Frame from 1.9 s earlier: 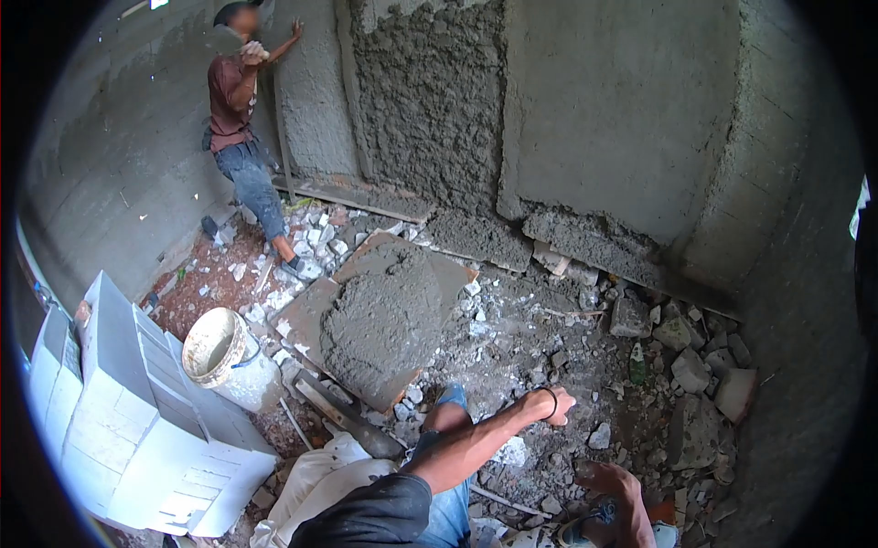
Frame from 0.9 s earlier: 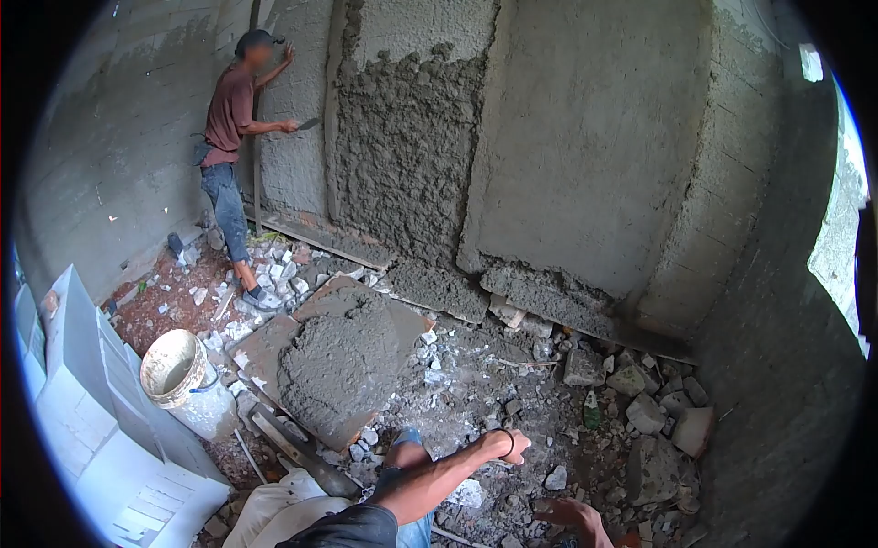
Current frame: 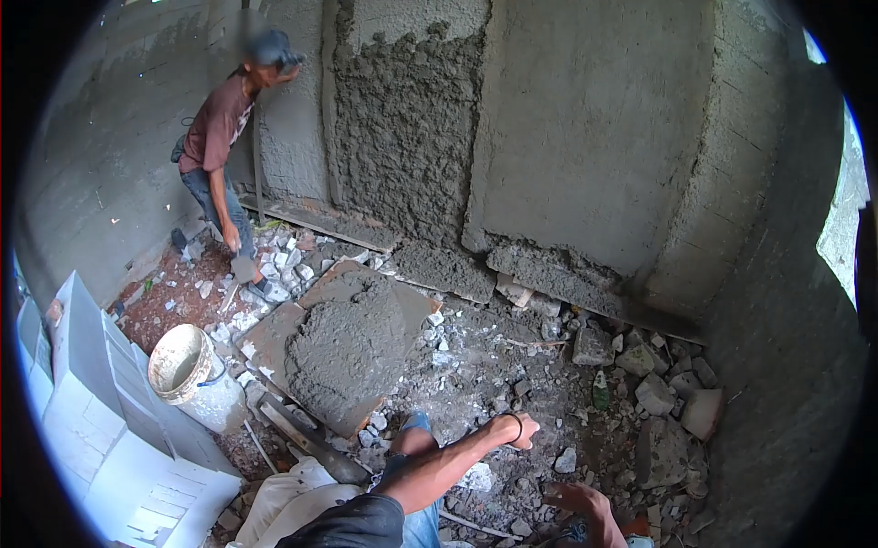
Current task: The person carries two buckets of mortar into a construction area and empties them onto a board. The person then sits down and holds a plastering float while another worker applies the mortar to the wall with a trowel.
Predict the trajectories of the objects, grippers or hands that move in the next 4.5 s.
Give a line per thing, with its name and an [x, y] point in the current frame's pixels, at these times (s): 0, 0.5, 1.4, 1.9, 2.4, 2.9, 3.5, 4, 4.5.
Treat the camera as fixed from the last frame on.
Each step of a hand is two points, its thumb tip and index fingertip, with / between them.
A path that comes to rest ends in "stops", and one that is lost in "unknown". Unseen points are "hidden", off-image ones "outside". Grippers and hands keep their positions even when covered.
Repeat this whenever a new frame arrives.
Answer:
right hand: [552, 502]/[557, 488] [552, 503]/[557, 487] [555, 506]/[556, 489] [557, 520]/[561, 492] [572, 522]/[575, 486] [571, 520]/[573, 487] [559, 507]/[562, 487] [565, 514]/[562, 487] [576, 524]/[572, 489]

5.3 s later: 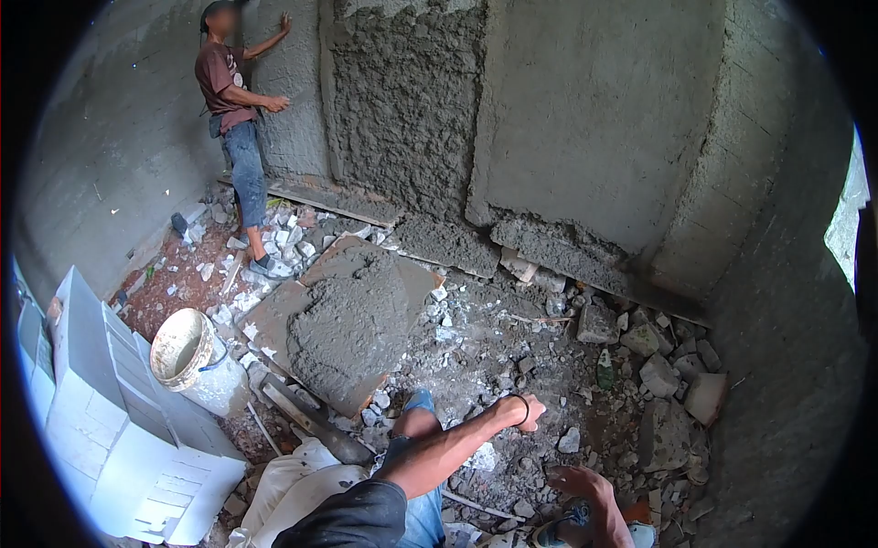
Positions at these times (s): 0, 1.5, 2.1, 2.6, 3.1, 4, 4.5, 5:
right hand: [572, 512]/[573, 479] [569, 501]/[571, 479] [560, 501]/[565, 473] [571, 507]/[565, 480] [569, 507]/[565, 482] [549, 483]/[554, 468] stops

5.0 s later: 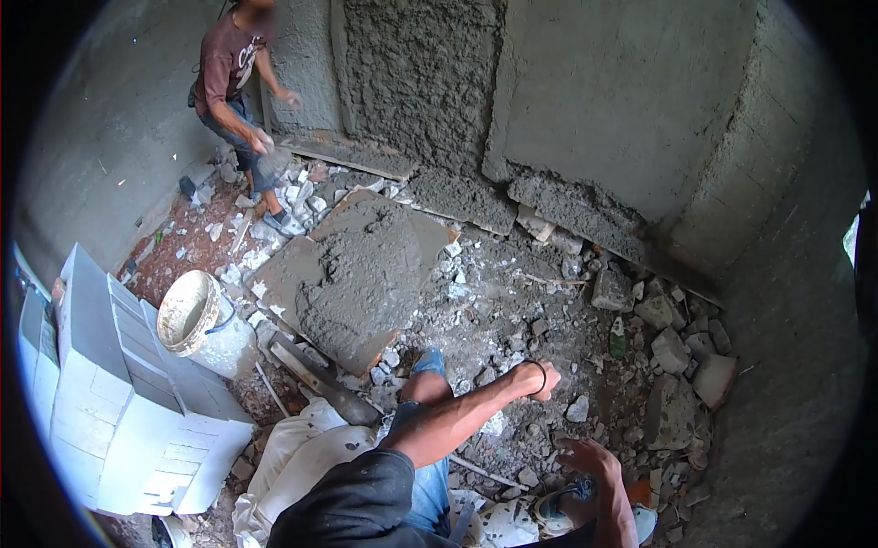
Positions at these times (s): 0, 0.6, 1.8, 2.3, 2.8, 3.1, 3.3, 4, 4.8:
right hand: [557, 457]/[561, 440] [559, 457]/[561, 440] [577, 478]/[579, 454] [560, 454]/[561, 436] [560, 453]/[561, 436] [572, 472]/[570, 448] [568, 475]/[576, 445] [558, 456]/[563, 439] [556, 455]/[558, 437]

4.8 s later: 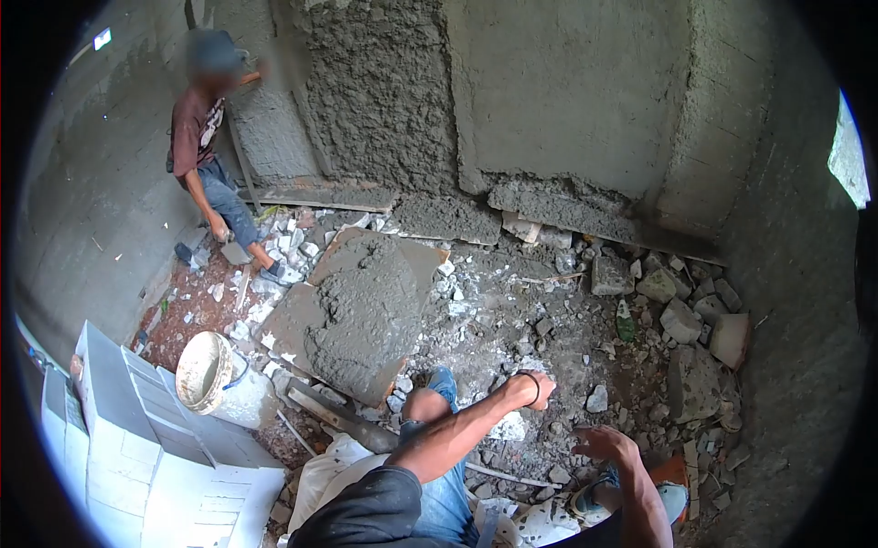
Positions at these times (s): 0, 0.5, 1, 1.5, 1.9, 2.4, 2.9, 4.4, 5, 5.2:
right hand: [573, 449]/[574, 431] [573, 449]/[573, 433] [575, 455]/[574, 436] [582, 462]/[576, 439] [583, 467]/[582, 437] [572, 447]/[575, 432] [571, 450]/[571, 431] [571, 460]/[573, 438] [572, 448]/[576, 432] [571, 448]/[573, 433]

